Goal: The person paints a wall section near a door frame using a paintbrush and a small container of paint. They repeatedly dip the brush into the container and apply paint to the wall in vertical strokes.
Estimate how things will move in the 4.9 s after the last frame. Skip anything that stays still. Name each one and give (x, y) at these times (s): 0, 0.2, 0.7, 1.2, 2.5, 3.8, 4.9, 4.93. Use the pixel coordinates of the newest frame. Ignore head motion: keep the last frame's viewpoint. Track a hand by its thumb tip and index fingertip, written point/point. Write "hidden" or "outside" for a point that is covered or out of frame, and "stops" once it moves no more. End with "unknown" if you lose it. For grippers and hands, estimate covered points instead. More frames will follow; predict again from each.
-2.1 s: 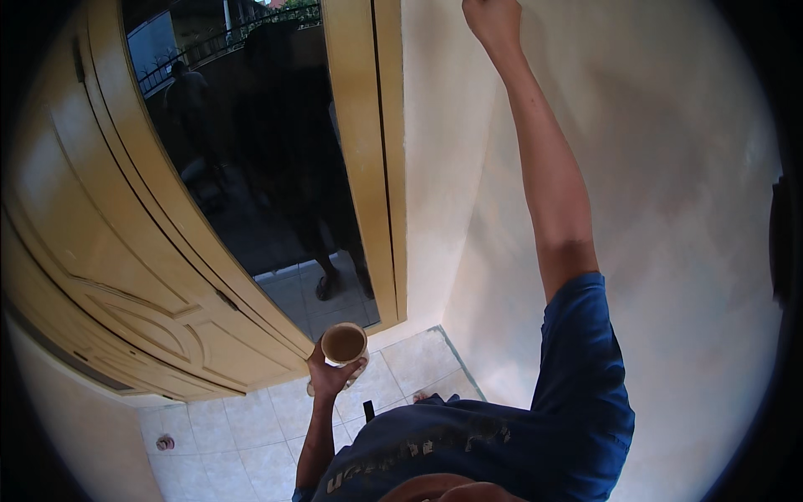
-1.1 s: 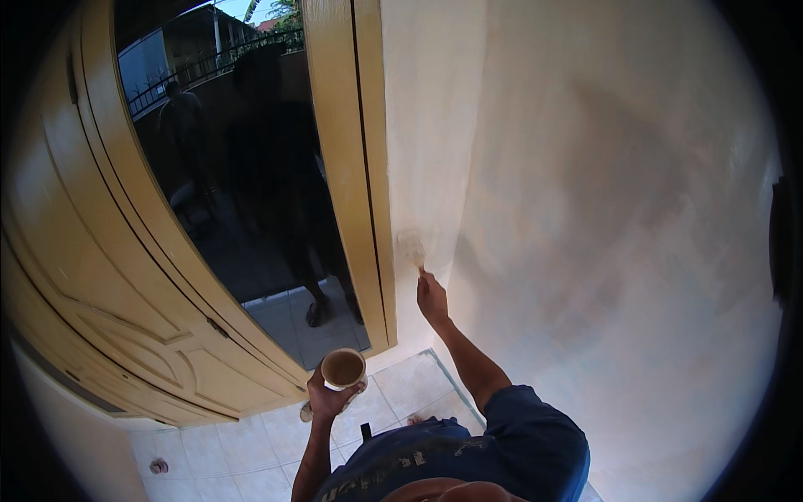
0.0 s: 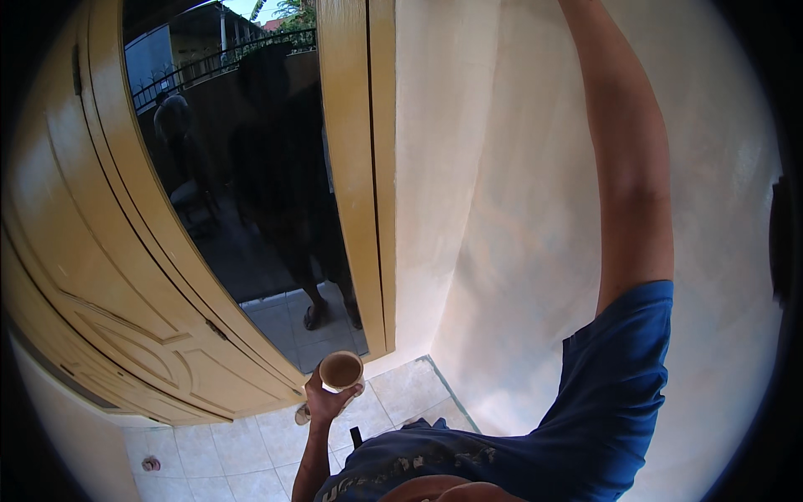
wooden-handled paintbrush: (450, 141) (455, 126) (469, 83) (470, 142) outside hidden hidden hidden
right hand: outside outside (485, 113)/(484, 104) (501, 146)/(499, 147) outside outside outside outside

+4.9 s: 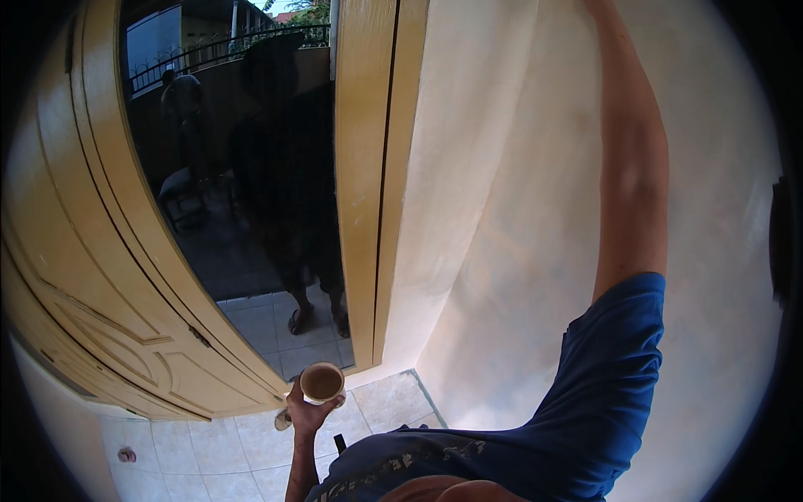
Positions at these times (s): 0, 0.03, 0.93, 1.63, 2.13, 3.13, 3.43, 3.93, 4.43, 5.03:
small round paint cup: (321, 383) (322, 382) (328, 396) (316, 399) (313, 397) (309, 397) (316, 397) (316, 396) (314, 392) (321, 384)
wooden-handled paintbrush: hidden hidden (553, 20) outside outside outside outside hidden hidden outside
left hand: (344, 396)/(317, 372) (344, 397)/(317, 372) (348, 411)/(322, 385) (337, 414)/(309, 389) (334, 412)/(308, 388) (330, 411)/(304, 387) (334, 412)/(311, 386) (336, 410)/(311, 384) (335, 405)/(309, 383) (341, 399)/(316, 374)
right hand: outside outside (582, 31)/(570, 30) (492, 21)/(492, 15) (533, 11)/(534, 9) outside (489, 10)/outside outside outside outside

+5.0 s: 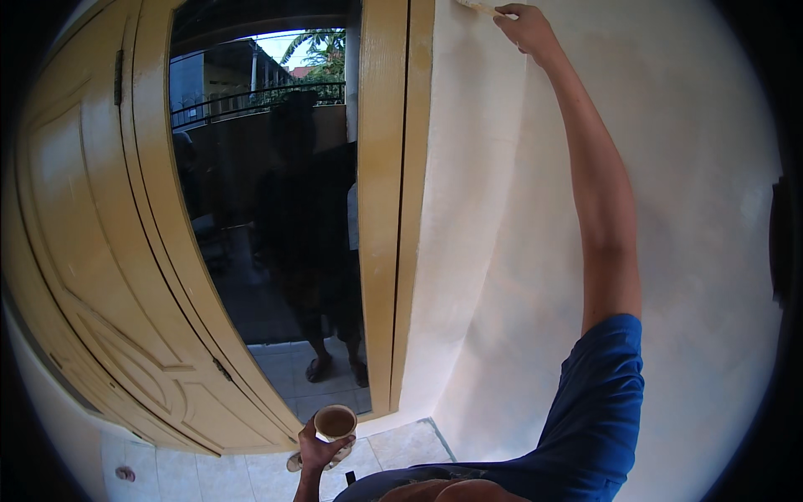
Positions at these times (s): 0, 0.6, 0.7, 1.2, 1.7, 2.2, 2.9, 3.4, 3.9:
right hand: (500, 15)/(503, 4) outside outside (487, 12)/(488, 7) (532, 6)/(536, 3) outside outside (531, 5)/(529, 2) outside

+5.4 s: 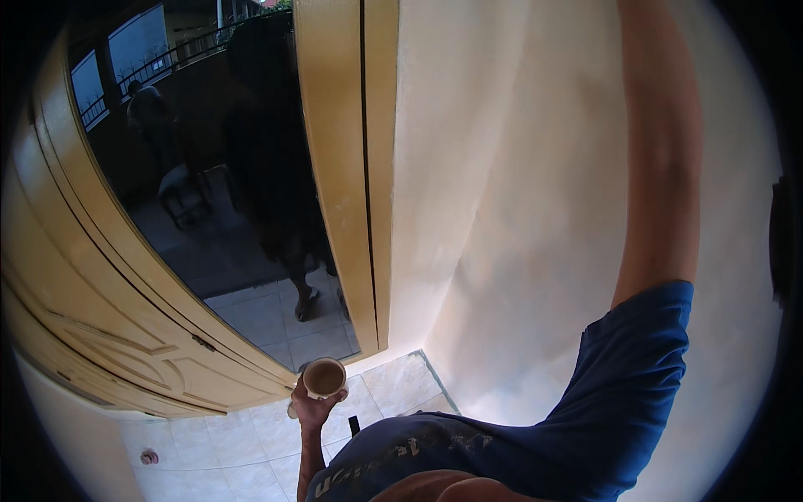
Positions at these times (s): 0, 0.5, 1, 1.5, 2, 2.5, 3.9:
small round paint cup: (324, 378) (325, 395) (317, 414) (318, 421) (336, 430) (351, 436) (338, 448)
wooden-handled paintbrush: hidden hidden (423, 240) (414, 316) (434, 309) (462, 277) (460, 476)
left hand: (346, 392)/(319, 369) (350, 404)/(326, 378) (339, 427)/(311, 400) (345, 436)/(305, 404) (358, 447)/(321, 409) (369, 453)/(337, 412) (345, 467)/(339, 430)

